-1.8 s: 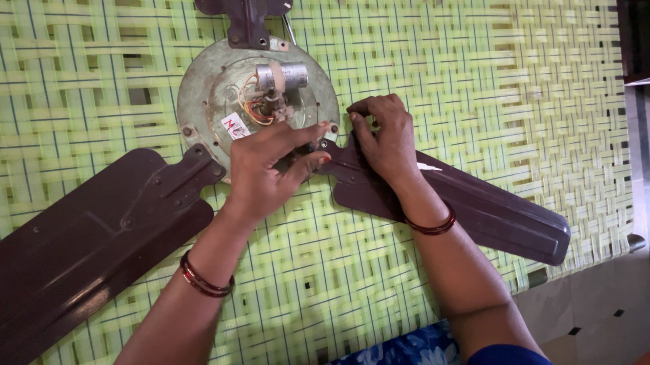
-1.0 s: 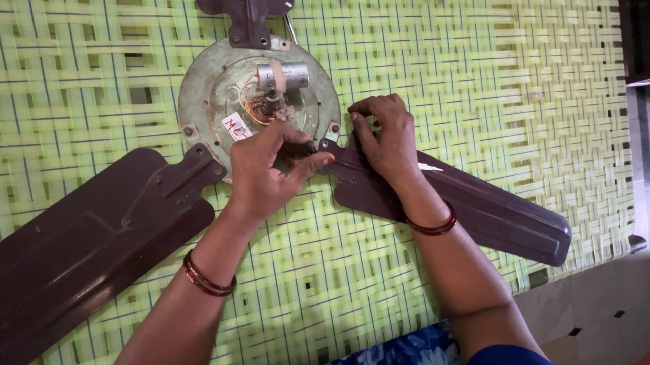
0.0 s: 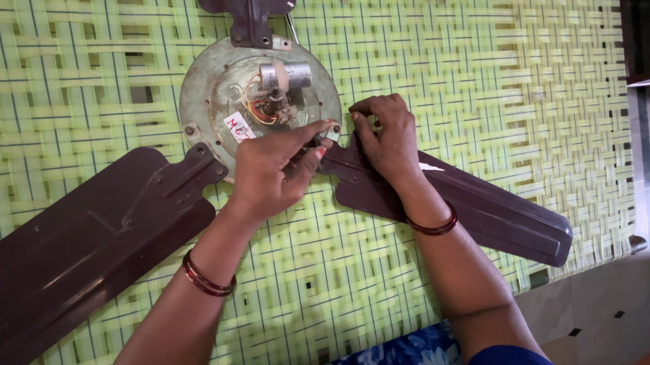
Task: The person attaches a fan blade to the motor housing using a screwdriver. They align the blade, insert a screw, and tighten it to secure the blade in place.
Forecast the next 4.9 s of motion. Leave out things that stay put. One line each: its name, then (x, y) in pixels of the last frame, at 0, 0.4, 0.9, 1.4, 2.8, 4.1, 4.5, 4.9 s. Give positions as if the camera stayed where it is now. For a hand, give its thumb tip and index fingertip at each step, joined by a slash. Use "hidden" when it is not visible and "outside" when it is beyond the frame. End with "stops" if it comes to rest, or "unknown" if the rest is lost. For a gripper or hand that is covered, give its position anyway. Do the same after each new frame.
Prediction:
left hand: (322, 152)/(325, 124) (330, 158)/(313, 141) (326, 155)/(324, 137) (323, 155)/(328, 131) (333, 166)/(307, 151) (324, 159)/(326, 142) (313, 156)/(327, 138) (304, 155)/(332, 128)

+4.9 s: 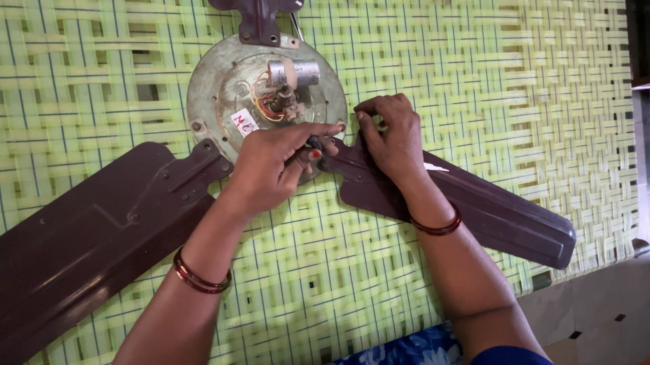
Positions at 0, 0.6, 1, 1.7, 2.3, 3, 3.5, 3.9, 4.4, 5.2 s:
small black-handled screwdriver: (313, 146) (314, 151) (315, 151) (317, 155) (318, 151) (315, 156) (317, 157) (318, 154) (315, 154) (207, 101)
left hand: (308, 153)/(337, 126) (336, 164)/(317, 145) (335, 164)/(316, 148) (336, 167)/(326, 149) (326, 160)/(332, 147) (332, 163)/(316, 157) (335, 166)/(328, 154) (331, 166)/(330, 151) (330, 167)/(328, 153) (223, 117)/(223, 96)
right hand: (361, 114)/(360, 111) (362, 113)/(360, 111) (362, 113)/(360, 110) (361, 113)/(361, 111) (361, 113)/(359, 112) (362, 114)/(360, 111) (361, 114)/(360, 112) (360, 115)/(359, 112) (361, 117)/(360, 114) (345, 109)/(346, 94)

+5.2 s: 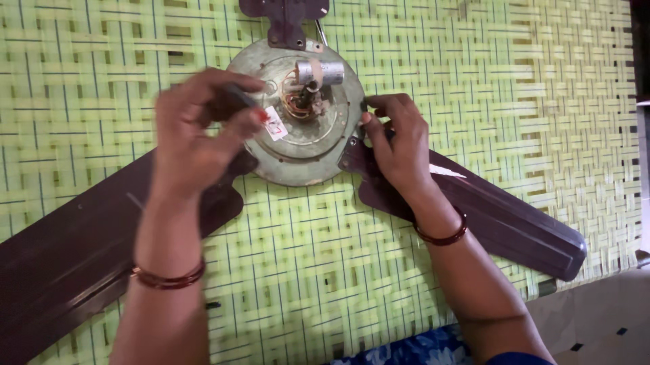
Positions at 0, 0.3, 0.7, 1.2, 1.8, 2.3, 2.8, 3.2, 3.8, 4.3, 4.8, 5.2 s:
small black-handled screwdriver: (247, 100) (205, 127) (217, 138) (220, 141) (224, 142) (226, 144) (226, 143) (227, 141) (227, 145) (231, 147) stops
left hand: (260, 115)/(260, 96) (217, 132)/(214, 114) (224, 140)/(218, 124) (233, 142)/(229, 118) (232, 144)/(233, 104) (229, 149)/(231, 111) (231, 149)/(231, 114) (230, 150)/(231, 115) (223, 140)/(231, 124) (234, 143)/(239, 130) (244, 153)/(240, 145) (245, 155)/(236, 145)
right hand: (367, 114)/(368, 100) (342, 71)/(344, 54) (338, 64)/(343, 66) (336, 66)/(337, 68) stops

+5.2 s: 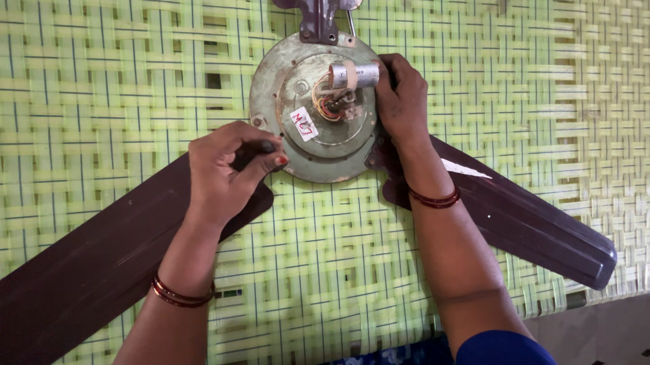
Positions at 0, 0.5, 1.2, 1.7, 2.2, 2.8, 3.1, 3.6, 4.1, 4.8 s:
small black-handled screwdriver: (268, 148) (267, 148) (272, 151) (272, 151) (267, 145) (250, 133) (247, 130) (245, 129) (229, 121) (232, 121)
left hand: (282, 154)/(274, 144) (280, 155)/(273, 142) (281, 152)/(278, 146) (286, 155)/(276, 146) (280, 143)/(284, 117) (259, 136)/(239, 109) (248, 132)/(242, 112) (250, 129)/(242, 101) (232, 117)/(225, 86) (233, 120)/(224, 86)

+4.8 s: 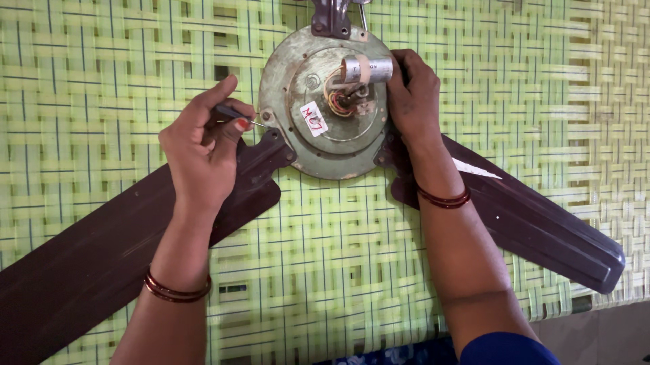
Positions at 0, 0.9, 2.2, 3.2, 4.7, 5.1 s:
small black-handled screwdriver: (240, 117) (236, 116) (241, 118) (238, 119) (251, 125) (244, 123)
left hand: (240, 116)/(232, 80) (242, 113)/(240, 95) (243, 115)/(246, 106) (244, 110)/(244, 96) (253, 118)/(255, 109) (248, 120)/(249, 88)

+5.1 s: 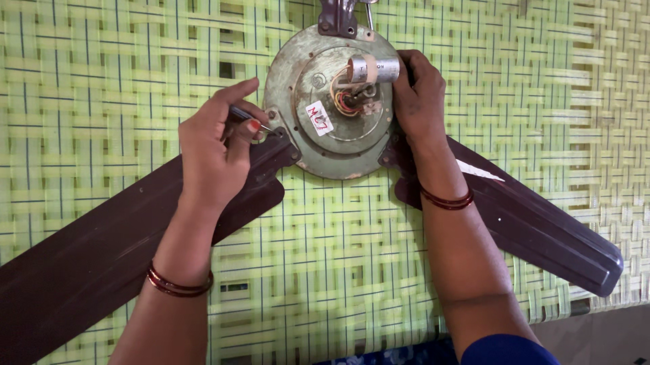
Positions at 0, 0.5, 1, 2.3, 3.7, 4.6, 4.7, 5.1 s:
small black-handled screwdriver: (251, 120) (248, 115) (269, 128) (263, 122) stops
left hand: (255, 117)/(256, 84) (261, 117)/(254, 87) (284, 134)/(278, 110) (264, 124)/(274, 86) (269, 129)/(279, 110) (270, 130)/(278, 109) (275, 135)/(277, 112) (276, 136)/(275, 107)

